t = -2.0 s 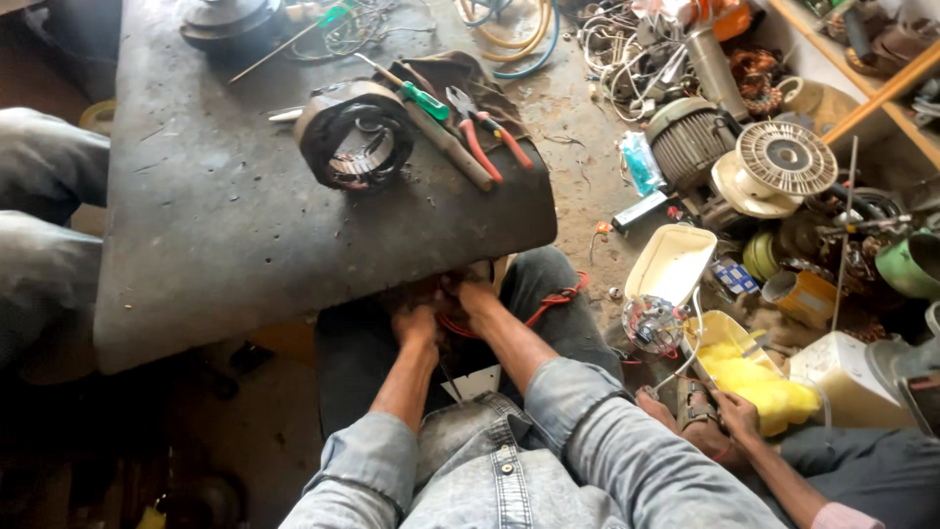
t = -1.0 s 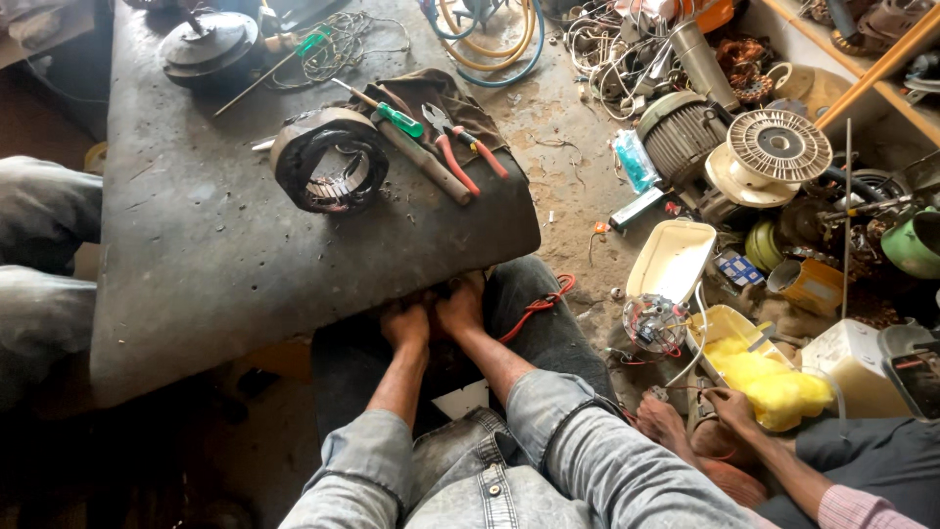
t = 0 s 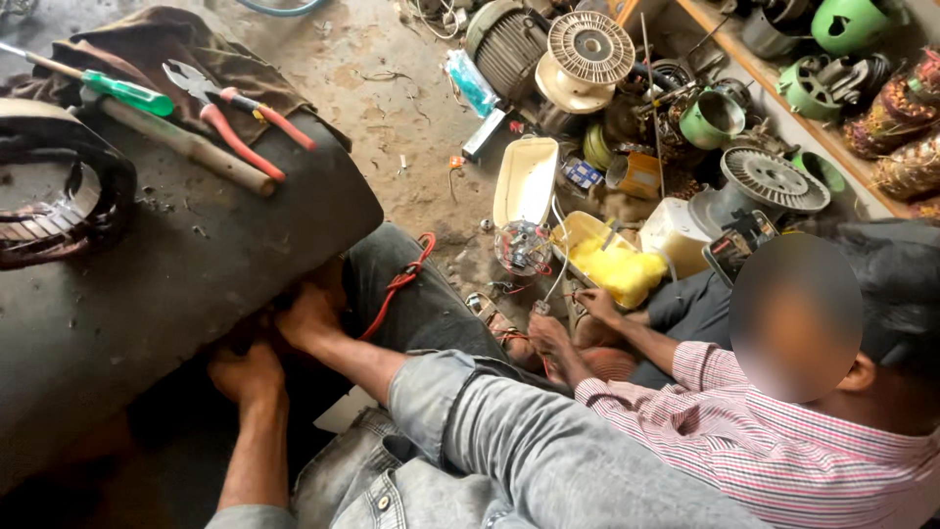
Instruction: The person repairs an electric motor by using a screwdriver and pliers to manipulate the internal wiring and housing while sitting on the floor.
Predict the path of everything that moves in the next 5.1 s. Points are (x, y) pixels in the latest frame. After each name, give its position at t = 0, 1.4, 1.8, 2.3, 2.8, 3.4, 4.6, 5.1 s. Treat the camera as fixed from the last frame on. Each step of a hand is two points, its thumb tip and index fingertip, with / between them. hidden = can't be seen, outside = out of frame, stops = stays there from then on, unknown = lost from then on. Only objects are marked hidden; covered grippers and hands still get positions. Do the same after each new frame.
flat metal blade: hidden hidden hidden (122, 463) (168, 437) (149, 454) (230, 233) (203, 218)
red-handled pliers: (232, 116) (232, 116) (232, 116) (232, 116) (232, 116) (232, 116) (256, 108) (289, 108)
left hand: (266, 319)/(252, 310) (251, 326)/(236, 327) (268, 364)/(276, 375) (160, 431)/(172, 448) (188, 425)/(207, 438) (172, 431)/(195, 456) (324, 250)/(258, 256) (289, 213)/(232, 237)
right hand: (269, 305)/(275, 294) (272, 316)/(288, 301) (299, 385)/(301, 357) (331, 391)/(328, 365) (329, 378)/(325, 350) (337, 371)/(332, 350) (314, 147)/(326, 115) (376, 130)/(385, 131)

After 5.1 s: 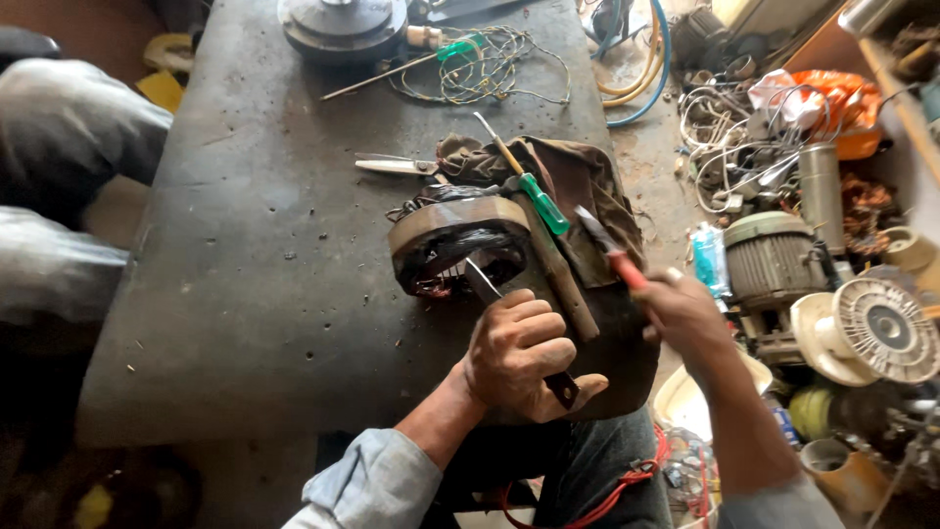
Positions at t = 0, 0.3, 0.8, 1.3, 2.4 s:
red-handled pliers: (620, 262) (695, 365) (582, 445) (612, 477) (621, 493)
left hand: (601, 380)/(541, 369) (590, 361)/(537, 365) (562, 344)/(531, 365) (554, 336)/(528, 365) (555, 321)/(529, 343)
right hand: (642, 289)/(636, 283) (674, 433)/(700, 368) (600, 457)/(612, 442) (587, 439)/(611, 436) (564, 419)/(573, 406)

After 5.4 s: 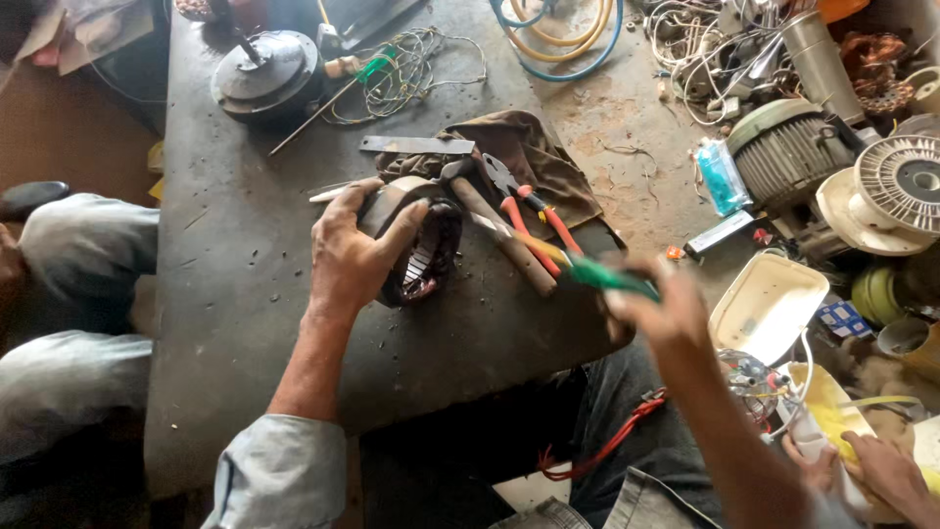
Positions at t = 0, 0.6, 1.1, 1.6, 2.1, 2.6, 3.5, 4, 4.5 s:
round motor stator with black windings: (410, 241) (407, 245) (412, 248) (412, 253) (410, 248) (415, 245) (418, 262) (400, 246) (395, 265)
flat metal blade: (417, 145) (417, 145) (417, 145) (417, 145) (417, 145) (417, 145) (401, 163) (440, 136) (439, 399)
green-handled screwdriver with yellow shaft: (573, 266) (496, 313) (505, 287) (502, 270) (491, 282) (521, 331) (492, 249) stops
left hand: (423, 209)/(380, 181) (404, 206)/(392, 181) (397, 201)/(391, 182) (391, 195)/(393, 182) (388, 200)/(396, 184) (402, 210)/(398, 185) (396, 230)/(389, 197) (364, 213)/(332, 183) (493, 414)/(511, 394)
right hand: (622, 302)/(609, 279) (514, 328)/(513, 300) (542, 319)/(514, 289) (539, 296)/(521, 268) (524, 305)/(507, 274) (545, 360)/(547, 321) (450, 174)/(459, 144) (460, 136)/(478, 147) (539, 411)/(534, 385)

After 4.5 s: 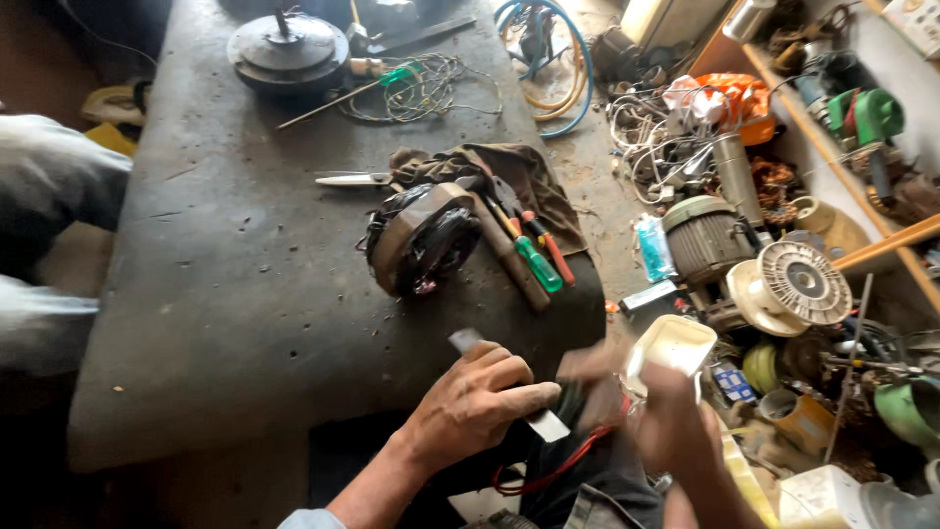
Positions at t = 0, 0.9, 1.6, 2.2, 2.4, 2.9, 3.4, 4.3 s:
flat metal blade: (508, 385) (503, 340) (534, 361) (565, 373) (576, 351) (557, 339) (566, 331) (542, 320)
red-handled pliers: (530, 229) (528, 233) (568, 250) (589, 254) (581, 250) (658, 367) (558, 446) (564, 414)
left hand: (534, 409)/(556, 391) (543, 363)/(502, 369) (507, 311)/(515, 318) (557, 418)/(571, 402) (563, 404)/(578, 388) (571, 390)/(528, 389) (557, 360)/(524, 372) (540, 368)/(523, 360)
right hand: (588, 406)/(582, 382) (520, 258)/(536, 218) (538, 418)/(527, 413) (613, 296)/(614, 274) (574, 294)/(582, 245) (614, 408)/(620, 378) (541, 463)/(566, 458) (546, 434)/(575, 422)

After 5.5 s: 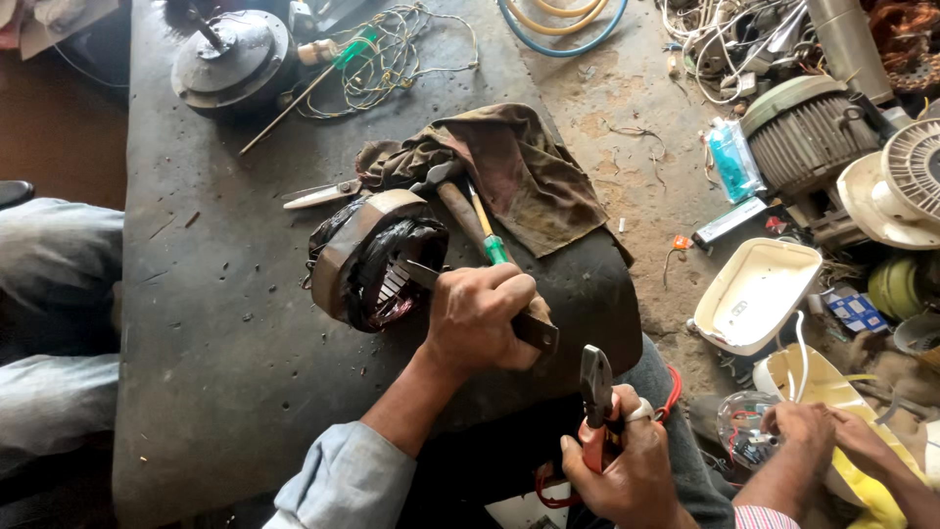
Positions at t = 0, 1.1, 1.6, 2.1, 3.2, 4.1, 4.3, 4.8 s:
flat metal blade: (482, 306) (486, 298) (479, 289) (467, 307) (474, 289) (460, 290) (465, 290) (455, 281)
red-handled pliers: (598, 419) (686, 404) (600, 379) (600, 366) (601, 379) (585, 358) (601, 365) (554, 349)
left hand: (537, 308)/(519, 307) (542, 283)/(516, 295) (533, 285)/(515, 291) (527, 302)/(509, 310) (532, 268)/(505, 293) (527, 273)/(507, 295) (527, 264)/(505, 296) (529, 272)/(505, 269)
right hand: (566, 442)/(599, 406) (593, 400)/(634, 376) (580, 398)/(603, 372) (573, 412)/(600, 383) (573, 422)/(592, 379) (548, 399)/(573, 365) (559, 404)/(583, 367) (544, 381)/(565, 346)

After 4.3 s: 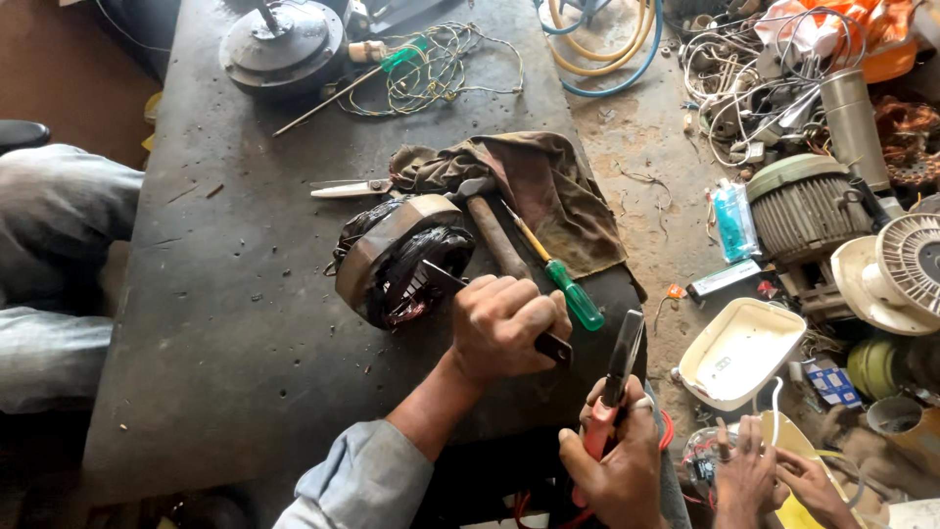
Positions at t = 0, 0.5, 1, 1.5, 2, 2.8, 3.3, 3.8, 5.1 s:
round motor stator with black windings: (404, 260) (404, 260) (404, 260) (404, 260) (404, 260) (409, 279) (372, 294) (367, 293) (379, 290)
flat metal blade: (496, 310) (485, 299) (481, 295) (491, 414) (506, 400) (512, 397) (417, 415) (388, 438) (629, 336)
red-handled pliers: (609, 400) (566, 378) (547, 358) (594, 318) (559, 226) stops
left hand: (560, 293)/(535, 321) (558, 301)/(537, 295) (529, 313)/(516, 299) (575, 467)/(521, 497) (572, 512)/(579, 512) (386, 264)/(384, 222) (322, 291)/(329, 244) (319, 284)/(328, 242) (314, 327)/(315, 286)
right hand: (563, 434)/(593, 400) (552, 409)/(580, 377) (526, 406)/(554, 379) (585, 369)/(621, 320) (540, 403)/(510, 383) (506, 427)/(505, 405) (429, 425)/(391, 405) (413, 445)/(385, 422) (596, 341)/(600, 324)

